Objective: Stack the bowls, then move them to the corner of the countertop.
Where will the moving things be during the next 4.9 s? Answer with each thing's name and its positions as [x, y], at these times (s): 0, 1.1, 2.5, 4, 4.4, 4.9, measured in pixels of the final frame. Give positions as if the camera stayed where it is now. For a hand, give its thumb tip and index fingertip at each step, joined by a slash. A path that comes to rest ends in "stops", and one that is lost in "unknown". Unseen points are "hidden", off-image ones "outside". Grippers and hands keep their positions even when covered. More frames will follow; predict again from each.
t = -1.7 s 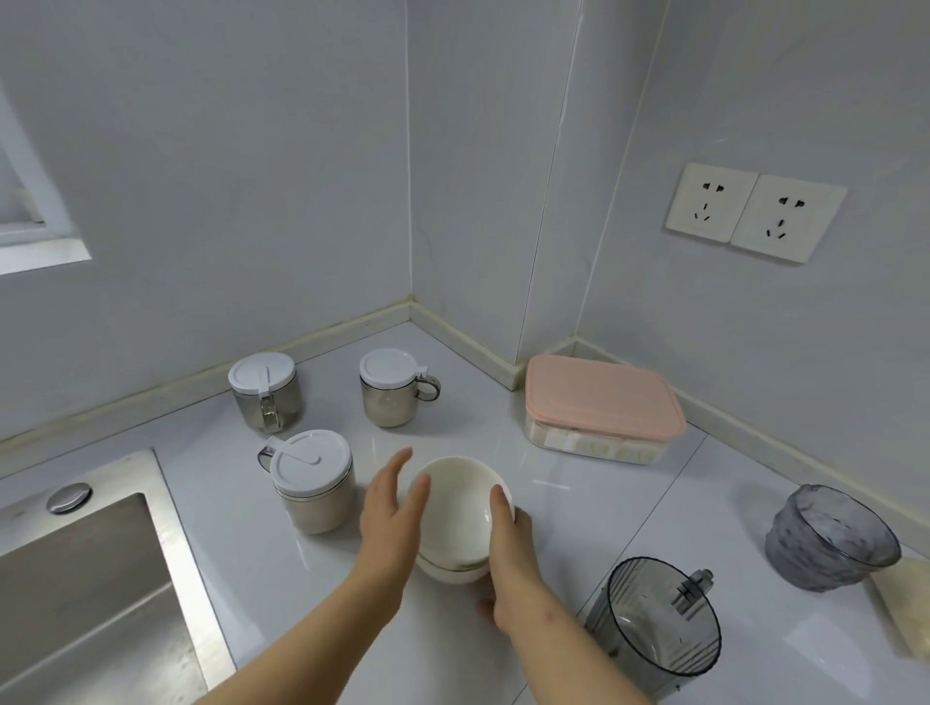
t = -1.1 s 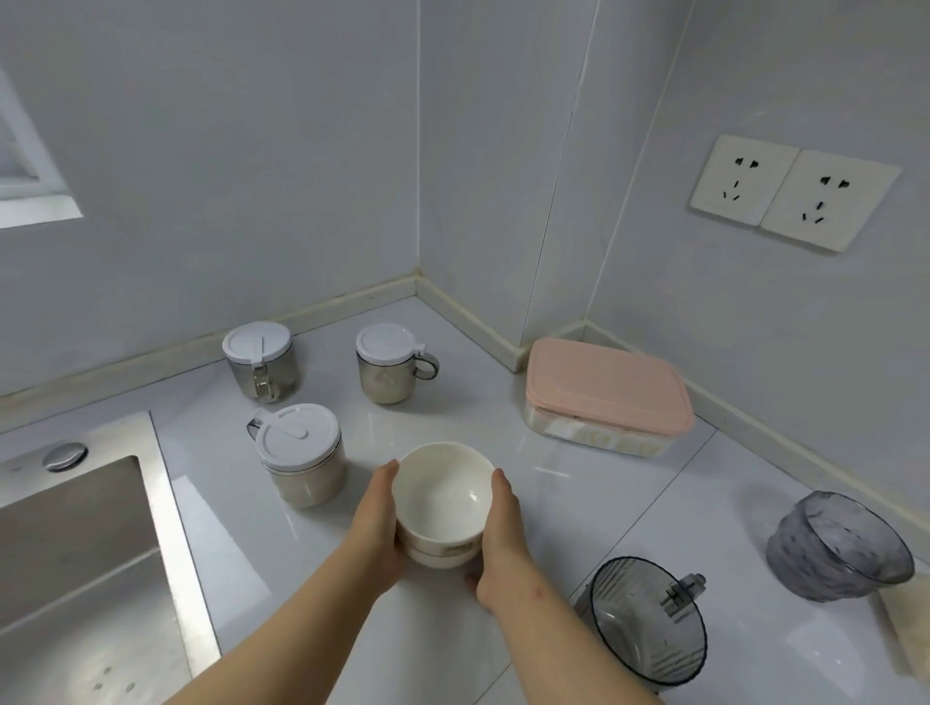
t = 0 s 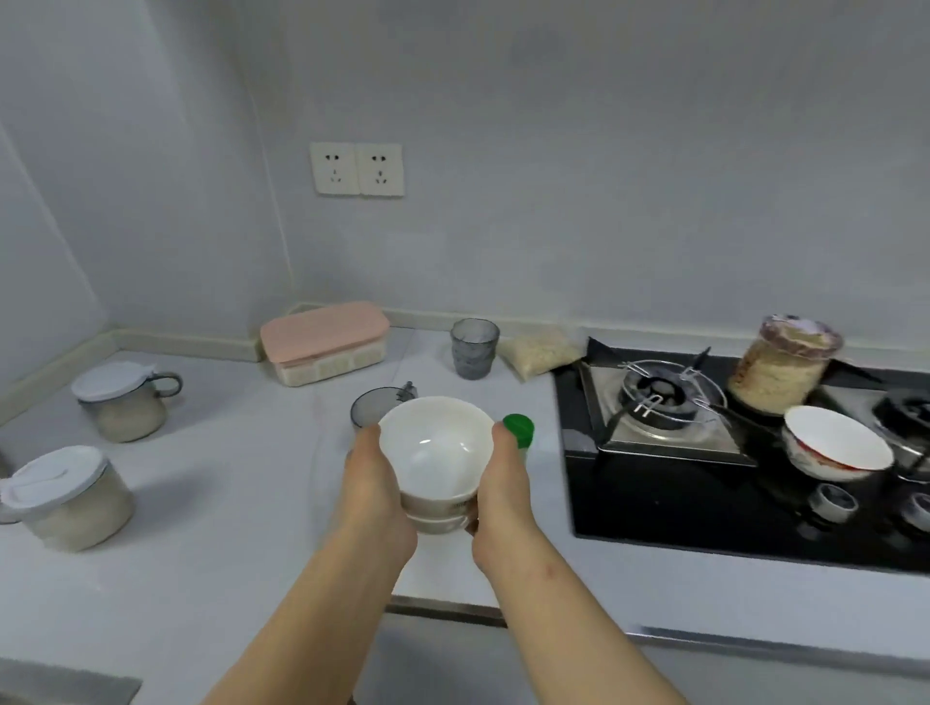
stack of white bowls: [436, 461] outside outside outside outside outside
left hand: [384, 424]/[408, 425] outside outside outside outside outside
right hand: [485, 430]/[462, 437] outside outside outside outside outside

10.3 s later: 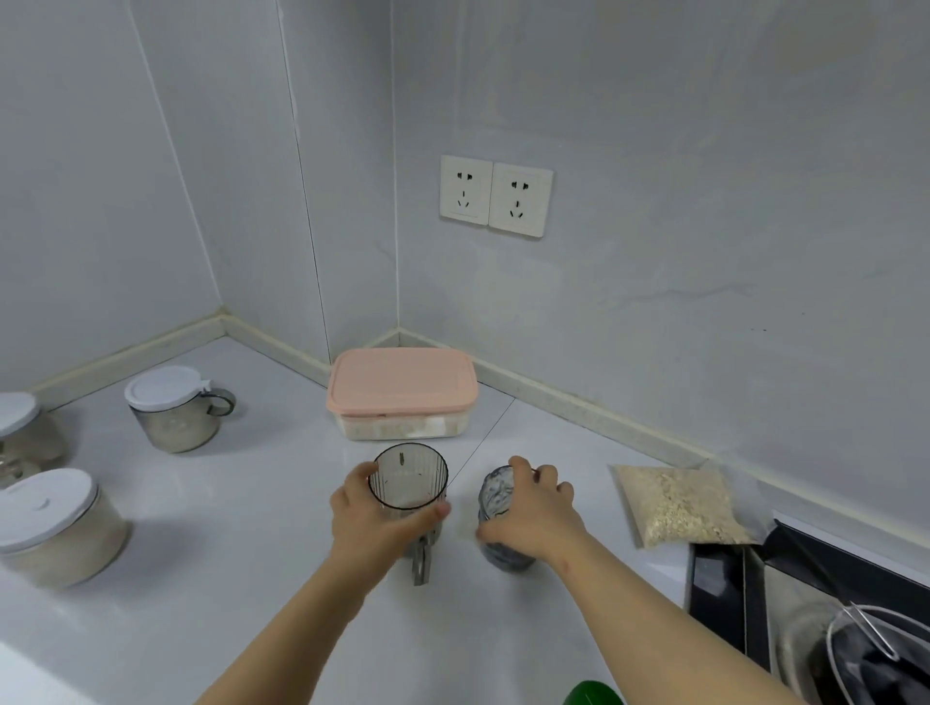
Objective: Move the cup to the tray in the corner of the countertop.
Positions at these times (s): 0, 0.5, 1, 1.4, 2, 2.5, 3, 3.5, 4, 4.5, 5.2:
gray ribbed transparent mug: [410, 497] [407, 497] [394, 506] [437, 431] outside hidden hidden hidden hidden hidden hidden
gray textured glass cup: [507, 516] [494, 527] [493, 525] [560, 465] hidden hidden hidden hidden hidden hidden hidden
left hand: [451, 509]/[380, 459] [385, 516]/[373, 517] [368, 505]/[374, 537] [416, 410]/[407, 444] unknown
right hand: [476, 525]/[507, 455] [466, 534]/[492, 464] [467, 531]/[494, 468] [537, 459]/[593, 405] unknown

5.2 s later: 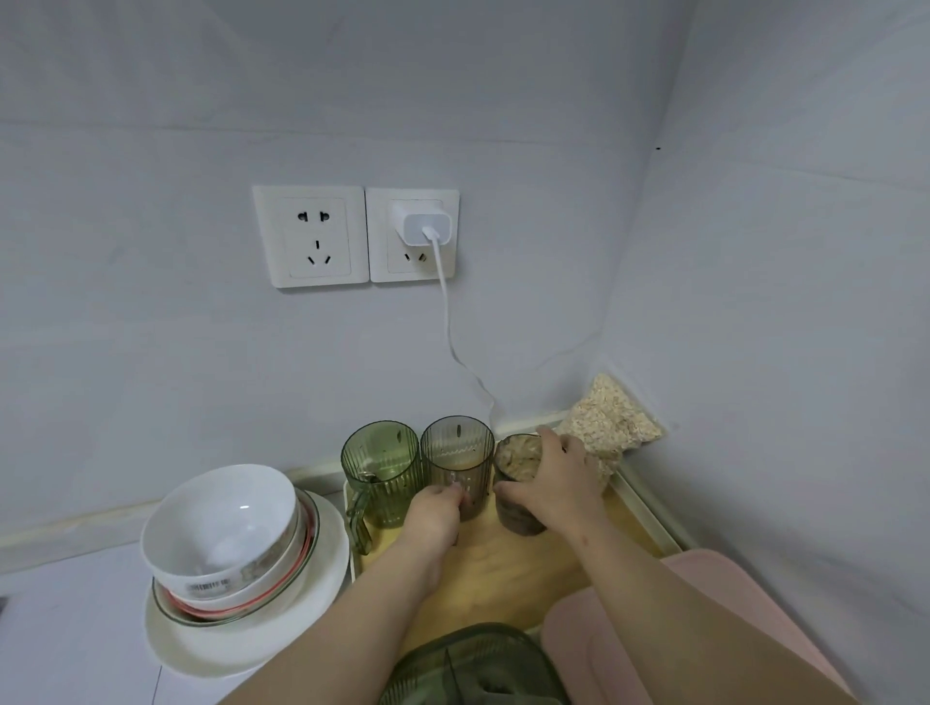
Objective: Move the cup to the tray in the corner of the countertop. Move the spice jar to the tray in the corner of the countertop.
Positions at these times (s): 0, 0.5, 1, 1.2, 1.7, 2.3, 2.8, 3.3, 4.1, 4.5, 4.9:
gray ribbed transparent mug: [458, 464] [455, 455] [458, 453] [458, 450] [457, 450] [462, 449] [460, 448] [420, 502] hidden hidden hidden
gray textured glass cup: [523, 481] [522, 478] [527, 464] [526, 453] [523, 442] [526, 442] [522, 440] [498, 493] hidden hidden hidden
left hand: [452, 480]/[472, 493] [460, 475]/[453, 463] [484, 507]/[474, 429] [485, 506]/[476, 427] [479, 499]/[477, 426] [490, 493]/[475, 428] [496, 493]/[481, 416] [314, 530]/[327, 505] unknown
right hand: [496, 478]/[538, 421] [504, 501]/[553, 425] [493, 483]/[548, 437] [497, 473]/[543, 429] [497, 456]/[534, 418] [513, 463]/[523, 455] [511, 451]/[539, 423] [410, 519]/[411, 497] unknown

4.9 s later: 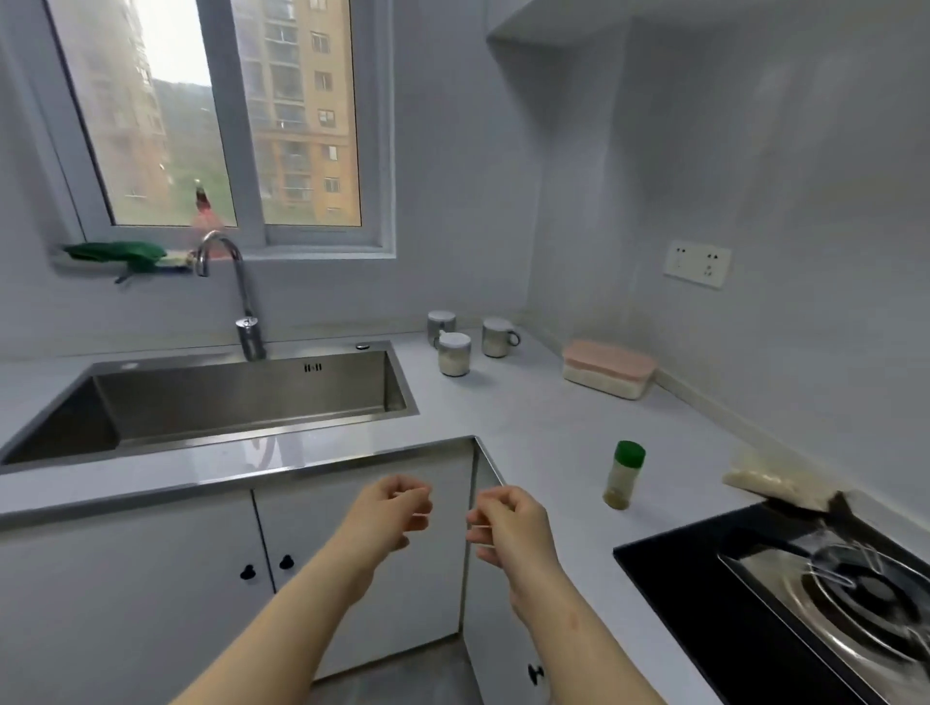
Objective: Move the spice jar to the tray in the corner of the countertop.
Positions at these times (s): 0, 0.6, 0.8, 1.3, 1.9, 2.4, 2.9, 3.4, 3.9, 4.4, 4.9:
spice jar with white lid: [497, 337] [497, 337] [497, 337] [497, 337] [497, 337] [497, 337] [497, 340] [498, 339] [488, 355] stops
left hand: [427, 485]/[434, 489] [437, 351]/[441, 354] [437, 343]/[441, 342] [429, 329]/[431, 323] [441, 340]/[430, 351] [443, 333]/[443, 347] [448, 332]/[446, 344] [441, 340]/[444, 348] [444, 344]/[449, 353] [452, 333]/[452, 352] [444, 340]/[441, 350]
right hand: [481, 503]/[471, 497] [473, 359]/[468, 359] [478, 353]/[475, 350] [476, 357]/[472, 355] [472, 357]/[468, 356] [501, 333]/[500, 332] [501, 323]/[511, 327] [500, 342]/[493, 338] [481, 358]/[474, 353] [482, 347]/[479, 353] [493, 347]/[488, 354]

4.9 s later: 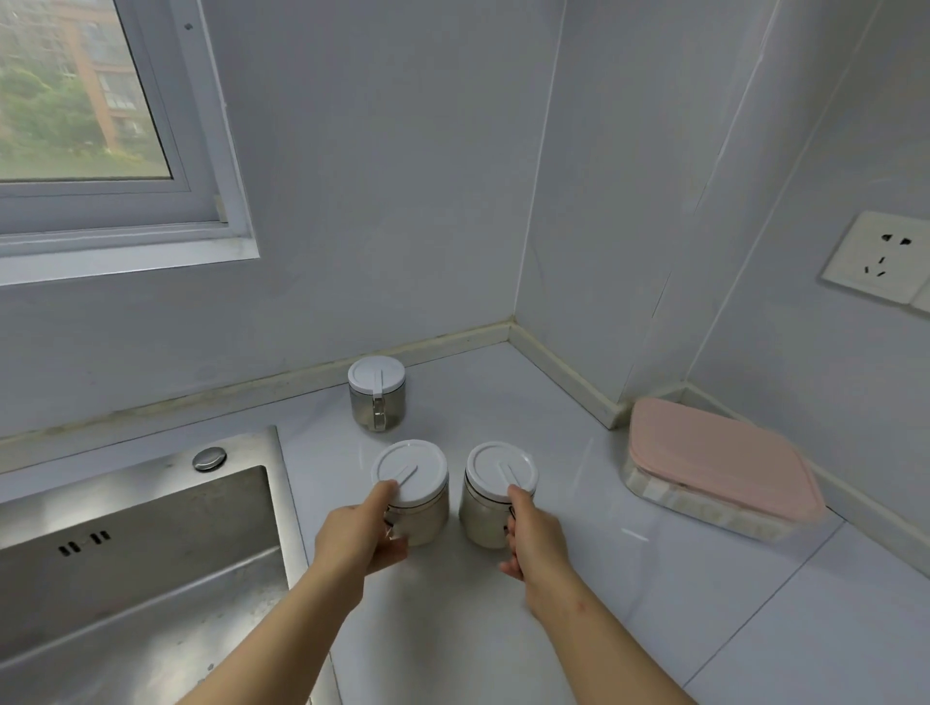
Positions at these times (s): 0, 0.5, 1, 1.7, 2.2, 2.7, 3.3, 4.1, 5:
spice jar with white lid: [413, 491] [425, 549] outside hidden hidden hidden hidden hidden hidden
spice jar with white lid: [498, 493] [542, 562] hidden hidden hidden hidden hidden hidden hidden
left hand: [393, 485]/[388, 524] [415, 519]/[384, 562] outside unknown
right hand: [508, 489]/[504, 520] [564, 567]/[562, 625] unknown

